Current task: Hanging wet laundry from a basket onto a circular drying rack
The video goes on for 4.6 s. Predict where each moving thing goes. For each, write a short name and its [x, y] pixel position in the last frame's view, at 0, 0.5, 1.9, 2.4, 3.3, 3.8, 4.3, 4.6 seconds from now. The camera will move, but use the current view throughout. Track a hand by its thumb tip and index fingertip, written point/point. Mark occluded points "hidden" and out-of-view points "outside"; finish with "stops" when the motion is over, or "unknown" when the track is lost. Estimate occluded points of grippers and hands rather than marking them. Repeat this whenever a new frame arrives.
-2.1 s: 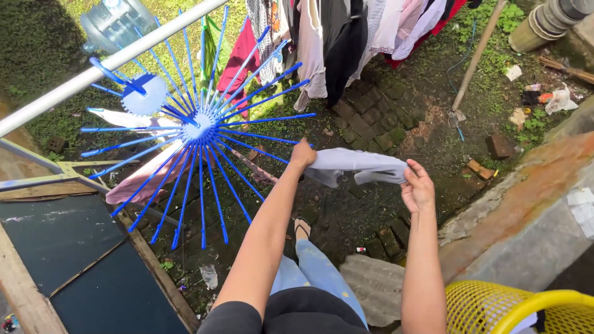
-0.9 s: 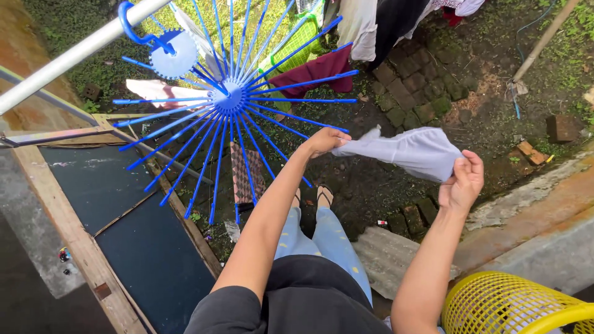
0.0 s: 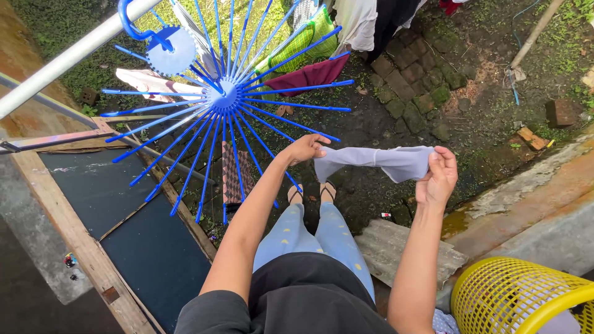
light lavender underwear: [376, 161] [333, 150] [283, 139] [294, 136] [286, 124] stops
left hand: [325, 153]/[328, 142] [284, 119]/[281, 113] [250, 95]/[246, 90] [257, 95]/[248, 87] [441, 210]/[448, 196] outside/[589, 330] outside outside
right hand: [434, 154]/[440, 150] [377, 155]/[382, 149] [302, 143]/[302, 141] [323, 153]/[324, 150] [449, 232]/[455, 224] outside outside outside

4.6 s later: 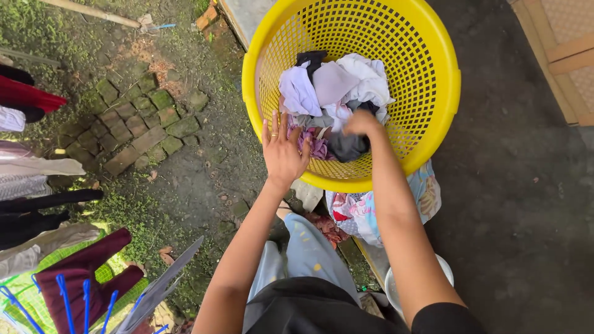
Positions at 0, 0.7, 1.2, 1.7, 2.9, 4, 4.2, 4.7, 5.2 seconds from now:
dark gray underwear: [348, 144] [339, 104] [322, 131] [310, 119] [83, 240] outside outside outside outside
left hand: [310, 137]/[301, 129] [305, 142]/[298, 124] [301, 145]/[296, 129] [276, 86]/[281, 96] [73, 172]/[76, 145] outside outside outside outside
right hand: [342, 138]/[350, 129] [348, 108]/[345, 94] [359, 114]/[340, 109] [366, 91]/[384, 61] [162, 189]/[158, 181] [115, 281]/[108, 280] outside outside outside

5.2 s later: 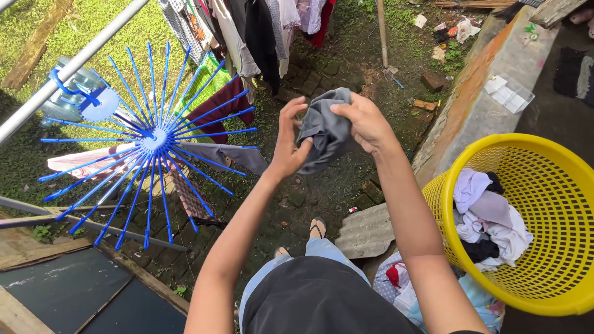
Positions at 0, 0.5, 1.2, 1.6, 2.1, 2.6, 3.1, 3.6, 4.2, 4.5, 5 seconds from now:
dark gray underwear: [325, 130] [277, 165] [210, 175] [209, 166] [185, 182] [179, 177] [220, 184] [246, 204] [230, 227] [215, 241] [206, 274]
left hand: [310, 137]/[306, 105] [287, 156]/[286, 145] [154, 158]/[149, 155] [148, 169]/[147, 167] [66, 167]/[76, 183] [58, 184]/[69, 189] [221, 236]/[219, 178] [210, 188]/[225, 177] [208, 231]/[213, 225] [190, 257]/[193, 251] [188, 294]/[192, 293]
right hand: [331, 108]/[329, 100] [298, 155]/[299, 128] [271, 179]/[279, 166] [277, 161]/[277, 159] [259, 157]/[267, 145] [267, 152]/[275, 142] [202, 172]/[177, 157] [258, 157]/[237, 180] [241, 200]/[236, 196] [227, 210]/[228, 211] [209, 246]/[208, 245]

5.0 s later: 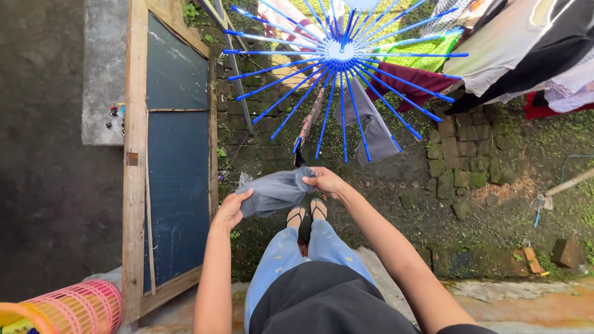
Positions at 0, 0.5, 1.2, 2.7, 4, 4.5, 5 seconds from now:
dark gray underwear: [276, 191] [323, 181] [360, 150] [337, 140] [311, 175] [335, 159] [333, 132]
left hand: [253, 190]/[254, 191] [311, 189]/[314, 190] [370, 170]/[366, 168] [345, 160]/[338, 157] [297, 180]/[291, 187] [331, 161]/[324, 158] [326, 149]/[322, 146]
right hand: [298, 178]/[297, 174] [340, 161]/[341, 163] [358, 108]/[361, 113] [331, 94]/[334, 97] [317, 129]/[320, 133] [327, 123]/[328, 129] [336, 87]/[334, 89]

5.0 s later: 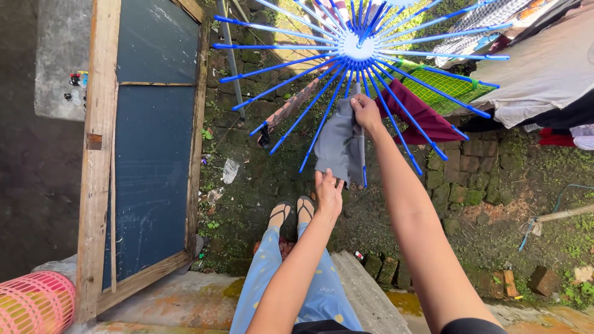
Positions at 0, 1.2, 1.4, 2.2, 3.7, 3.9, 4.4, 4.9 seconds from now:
dark gray underwear: [338, 144] [337, 132] [344, 125] [342, 145] stops
left hand: [329, 170]/[324, 165] [339, 181]/[339, 182] [343, 181]/[343, 182] [321, 202]/[316, 197] outside outside outside outside
right hand: [351, 98]/[349, 101] [337, 156]/[344, 159] [342, 145]/[348, 152] [356, 193]/[364, 188] outside outside outside outside

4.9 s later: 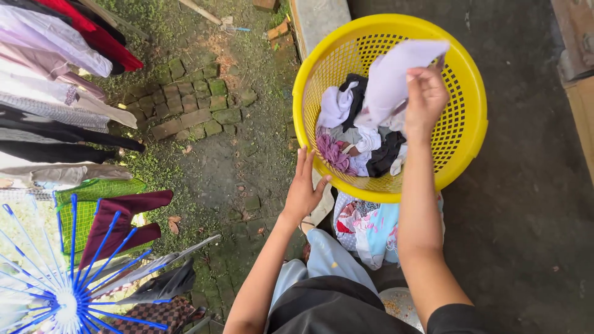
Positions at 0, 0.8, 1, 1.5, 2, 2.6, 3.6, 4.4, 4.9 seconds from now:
lilac padded bra: [394, 79] [169, 266] [142, 321] outside [145, 271] [152, 219] [112, 262] stops
left hand: [330, 177]/[314, 150] [148, 291]/[161, 284] outside outside outside [118, 295]/[117, 288] [75, 313]/[80, 305] [98, 265]/[94, 252] [189, 207]/[183, 190]
right hand: [409, 75]/[411, 70] [153, 280]/[137, 259] outside/[115, 333] outside [112, 282]/[94, 284] [130, 222]/[119, 218] [80, 279]/[87, 266] [125, 246]/[118, 234] [213, 201]/[206, 185]

